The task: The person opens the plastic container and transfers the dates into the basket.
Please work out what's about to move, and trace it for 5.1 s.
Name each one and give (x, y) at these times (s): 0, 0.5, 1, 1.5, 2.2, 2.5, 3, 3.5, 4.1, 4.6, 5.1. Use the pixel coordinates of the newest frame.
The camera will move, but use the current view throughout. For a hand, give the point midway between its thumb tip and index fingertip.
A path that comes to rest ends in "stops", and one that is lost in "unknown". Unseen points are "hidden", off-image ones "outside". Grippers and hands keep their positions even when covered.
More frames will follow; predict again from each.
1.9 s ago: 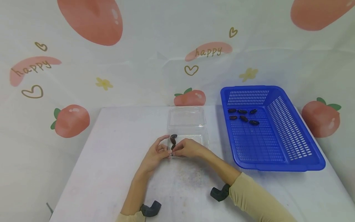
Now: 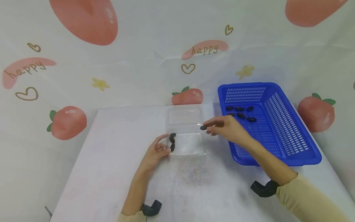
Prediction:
dark brown date: (204, 128) (224, 118) (233, 117) (234, 122) (233, 124) stops
right hand: (205, 127) (224, 118) (236, 117) (235, 122) (235, 124) (236, 123) (240, 114) (232, 114) (213, 123) (190, 133) (179, 139)

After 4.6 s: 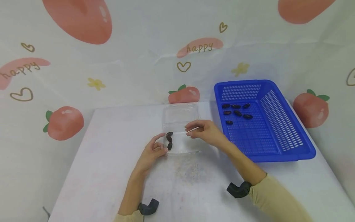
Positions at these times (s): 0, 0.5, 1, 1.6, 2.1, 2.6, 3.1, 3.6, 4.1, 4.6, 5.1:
dark brown date: (170, 146) (170, 146) (170, 146) (170, 146) (169, 149) (169, 150) (175, 141) (187, 133) (207, 123) (226, 115) (235, 114)
right hand: (186, 131) (176, 137) (172, 140) (169, 146) (169, 149) (168, 150) (174, 141) (186, 134) (207, 125) (225, 115) (236, 114)

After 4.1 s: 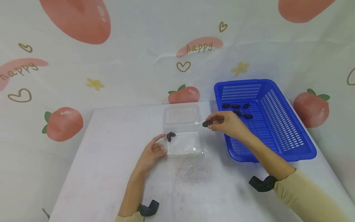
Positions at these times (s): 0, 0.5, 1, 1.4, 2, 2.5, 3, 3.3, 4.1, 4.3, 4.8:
dark brown date: (207, 123) (226, 115) (235, 114) (238, 116) (239, 120) stops
right hand: (207, 125) (225, 115) (236, 114) (240, 116) (242, 119) (242, 121) (241, 114) (239, 112) (205, 119) (194, 124) (176, 130)

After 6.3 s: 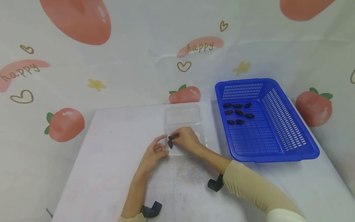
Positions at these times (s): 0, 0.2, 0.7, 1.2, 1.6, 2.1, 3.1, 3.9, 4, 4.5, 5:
dark brown date: (171, 138) (171, 139) (172, 137) (182, 131) (194, 124) (214, 115) (246, 116) (249, 122) stops
right hand: (170, 139) (169, 140) (171, 138) (181, 132) (193, 124) (214, 116) (247, 115) (250, 121) (250, 121) (256, 112) (249, 110)

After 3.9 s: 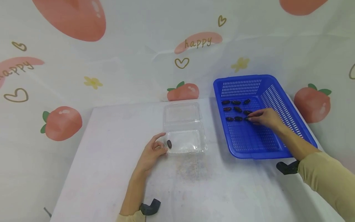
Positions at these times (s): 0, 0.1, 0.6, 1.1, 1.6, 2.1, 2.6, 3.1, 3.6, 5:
dark brown date: (169, 144) (169, 144) (169, 144) (169, 144) (169, 144) (169, 144) (169, 144) (169, 144) (169, 144) (177, 130)
right hand: (249, 118) (249, 118) (255, 109) (247, 107) (227, 113) (201, 123) (182, 130) (171, 140) (169, 144) (174, 131)

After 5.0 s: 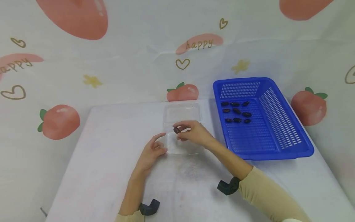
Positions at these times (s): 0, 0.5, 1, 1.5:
dark brown date: (177, 130) (196, 120) (217, 116) (229, 118)
right hand: (173, 132) (194, 121) (215, 116) (230, 117)

